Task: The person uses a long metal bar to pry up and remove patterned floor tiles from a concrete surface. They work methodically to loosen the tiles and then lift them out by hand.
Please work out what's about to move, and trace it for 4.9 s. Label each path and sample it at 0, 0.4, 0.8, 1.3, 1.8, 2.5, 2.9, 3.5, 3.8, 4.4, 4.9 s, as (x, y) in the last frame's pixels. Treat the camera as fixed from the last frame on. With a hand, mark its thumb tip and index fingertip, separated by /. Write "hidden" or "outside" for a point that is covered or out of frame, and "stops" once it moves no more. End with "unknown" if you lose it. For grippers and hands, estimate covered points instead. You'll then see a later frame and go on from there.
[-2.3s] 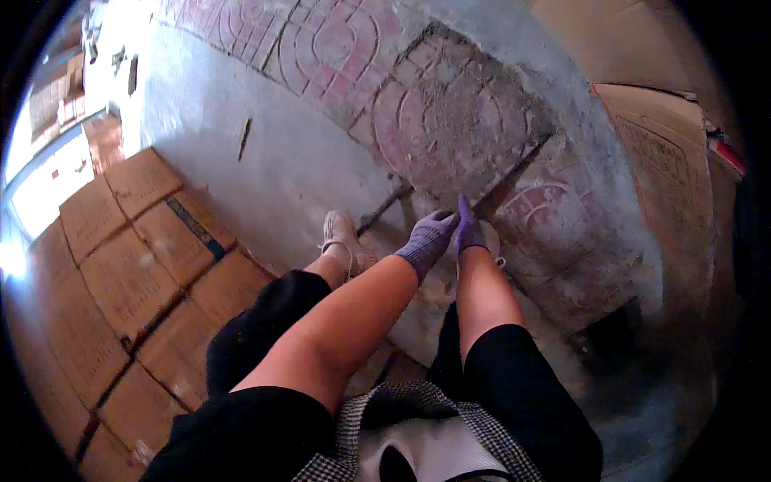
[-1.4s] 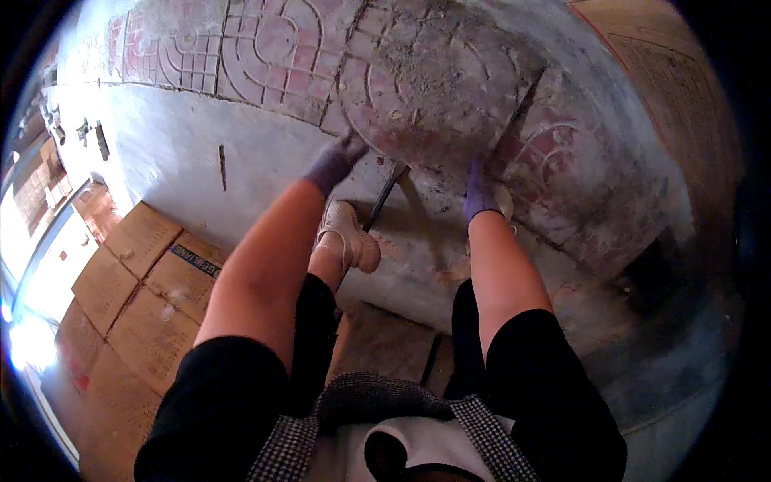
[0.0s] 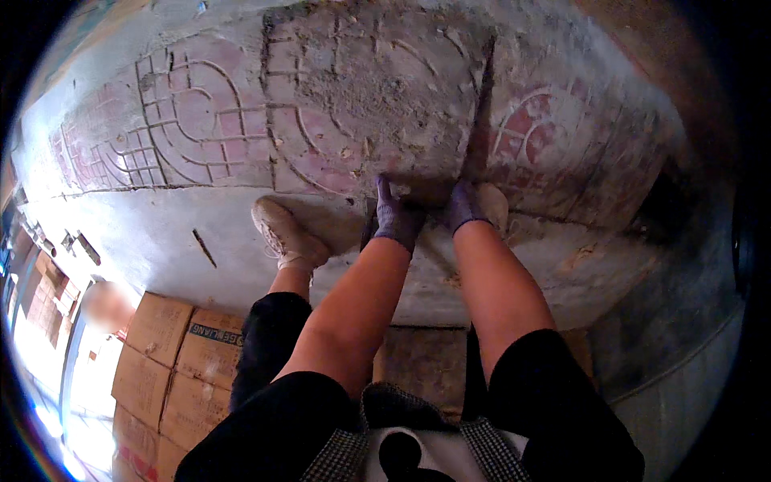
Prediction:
cement-crusted red patterned floor tile: (373, 96) (376, 100) (380, 102) (373, 109) (368, 111) (382, 104) (373, 107) (374, 114) stops
left hand: (395, 179)/(420, 176) (386, 188)/(405, 184) (383, 187)/(416, 182) (401, 205)/(426, 197) (422, 191)/(430, 182) (453, 208)/(453, 202) (408, 206)/(411, 198) (420, 194)/(432, 184) (427, 203)/(438, 195) (399, 200)/(410, 189) (404, 191)/(423, 178)
right hand: (429, 193)/(445, 182) (450, 172)/(442, 172) (455, 183)/(452, 183) (461, 180)/(464, 185) (469, 169)/(465, 173) (477, 192)/(471, 197) (469, 176)/(468, 183) (472, 189)/(470, 191) (467, 199)/(469, 195) (468, 184)/(458, 186) (447, 201)/(459, 197)

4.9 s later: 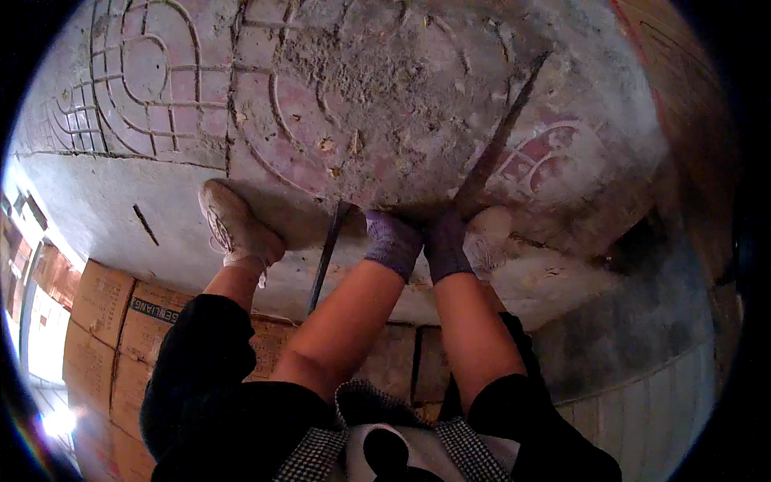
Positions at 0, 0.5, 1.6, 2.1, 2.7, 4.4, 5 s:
long dark metal pry bar: (317, 289) (317, 289) (317, 289) (317, 289) (323, 306) (298, 397) (341, 333)
cement-crusted red patterned floor tile: (373, 99) (368, 91) (354, 135) stops
left hand: (382, 188)/(405, 175) (390, 204)/(388, 190) (220, 399)/(222, 394) (307, 422)/(293, 413) (300, 381)/(292, 377) outside (314, 431)/(312, 428)
right hand: (426, 205)/(438, 201) (446, 188)/(427, 186) (538, 378)/(533, 360) (557, 339)/(553, 323) (369, 390)/(380, 378) (289, 358)/(291, 355) (314, 345)/(324, 338)

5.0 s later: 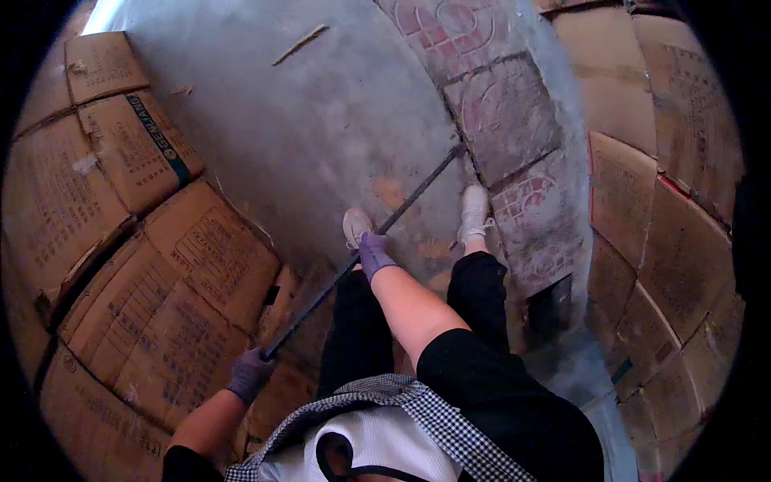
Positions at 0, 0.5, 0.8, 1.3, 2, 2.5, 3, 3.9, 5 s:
long dark metal pry bar: (367, 247) (363, 241) (371, 249) (387, 203) (393, 246) (376, 250) (369, 236) (369, 232) (387, 234)
left hand: (276, 363)/(267, 363) (273, 345)/(264, 345) (269, 379)/(258, 372) (595, 367)/(536, 355) (302, 395)/(289, 391) (303, 367)/(292, 368) (282, 338)/(274, 340) (267, 324)/(260, 326) (375, 401)/(344, 403)
right hand: (361, 231)/(364, 235) (368, 223)/(364, 229) (382, 211)/(377, 219) (458, 151)/(454, 153) (375, 229)/(379, 236) (374, 233)/(377, 237) (365, 221)/(365, 225) (416, 177)/(408, 186) (428, 170)/(424, 175)

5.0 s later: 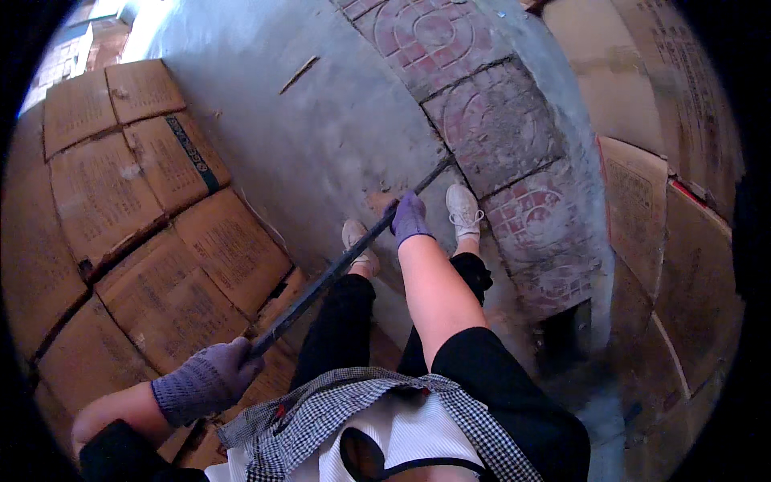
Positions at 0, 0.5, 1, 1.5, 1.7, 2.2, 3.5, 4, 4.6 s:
long dark metal pry bar: (355, 251) (376, 223) (353, 259) (365, 242) (360, 243) (351, 244) (360, 261) (346, 252) (365, 239)
left hand: (256, 366)/(242, 363) (316, 364)/(279, 371) (283, 358)/(264, 359) (276, 325)/(272, 328) (277, 319)/(273, 322) (268, 318)/(264, 318) (315, 356)/(297, 361) (268, 334)/(262, 337) (278, 306)/(273, 309)
right hand: (401, 192)/(397, 196) (415, 170)/(408, 171) (389, 200)/(388, 211) (368, 221)/(364, 227) (371, 217)/(366, 226) (370, 216)/(366, 222) (399, 199)/(393, 207) (363, 230)/(369, 230) (449, 226)/(458, 218)

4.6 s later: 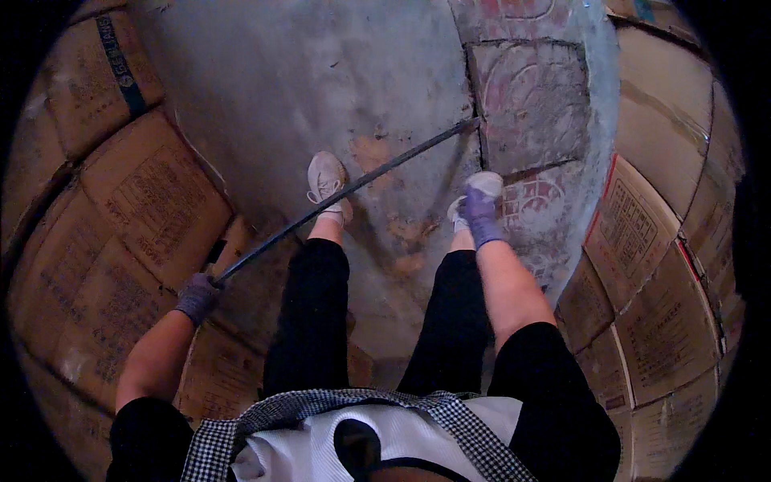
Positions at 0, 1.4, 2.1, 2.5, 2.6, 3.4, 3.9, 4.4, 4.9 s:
long dark metal pry bar: (343, 193) (381, 165) (381, 165) (381, 165) (381, 165) (382, 158) (346, 188) (349, 222) (393, 279)
cement-crusted red patterned floor tile: (530, 105) (524, 116) (521, 117) (515, 114) (513, 113) (512, 109) (522, 109) (530, 107) (530, 107)
left hand: (223, 283)/(216, 285) (473, 140)/(473, 145) (468, 138)/(471, 146) (465, 150)/(461, 153) (484, 138)/(474, 132) (376, 162)/(362, 164) (395, 167)/(383, 167) (396, 191)/(385, 187) (314, 412)/(307, 389)
right hand: (454, 199)/(464, 190) (516, 169)/(495, 159) (497, 170)/(485, 161) (489, 172)/(476, 164) (491, 172)/(476, 165) (502, 170)/(488, 163) (512, 167)/(498, 160) (463, 215)/(451, 213) (402, 197)/(388, 203)

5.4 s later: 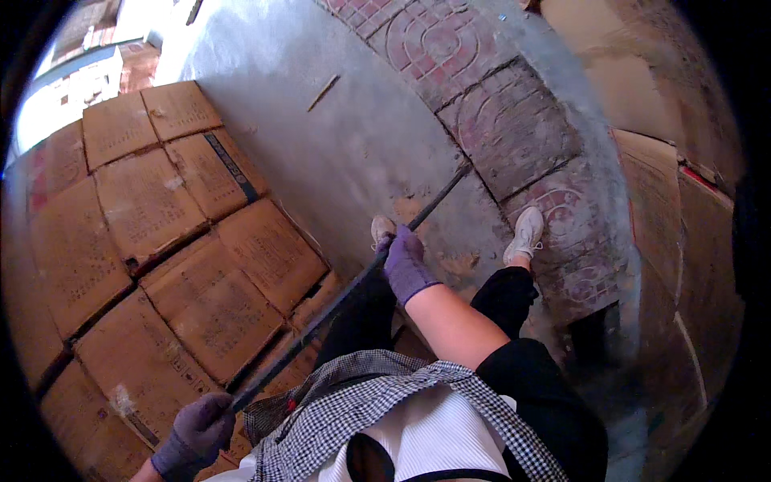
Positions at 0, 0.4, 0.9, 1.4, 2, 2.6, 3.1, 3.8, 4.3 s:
long dark metal pry bar: (367, 274) (361, 302) (381, 304) (384, 272) (399, 251) (422, 229) (366, 238) (368, 228) (367, 229)
left hand: (231, 420)/(235, 404) (258, 434)/(256, 401) (258, 470)/(258, 426) (244, 437)/(250, 386) (301, 390)/(296, 355) (299, 347)/(282, 341) (254, 335)/(245, 334) (284, 290)/(277, 293) (273, 294)/(266, 296)
right hand: (399, 221)/(394, 230) (408, 211)/(397, 219) (419, 205)/(409, 210) (416, 196)/(407, 201) (408, 199)/(400, 204) (416, 182)/(412, 186) (373, 222)/(373, 229) (386, 206)/(378, 213) (386, 209)/(377, 216)

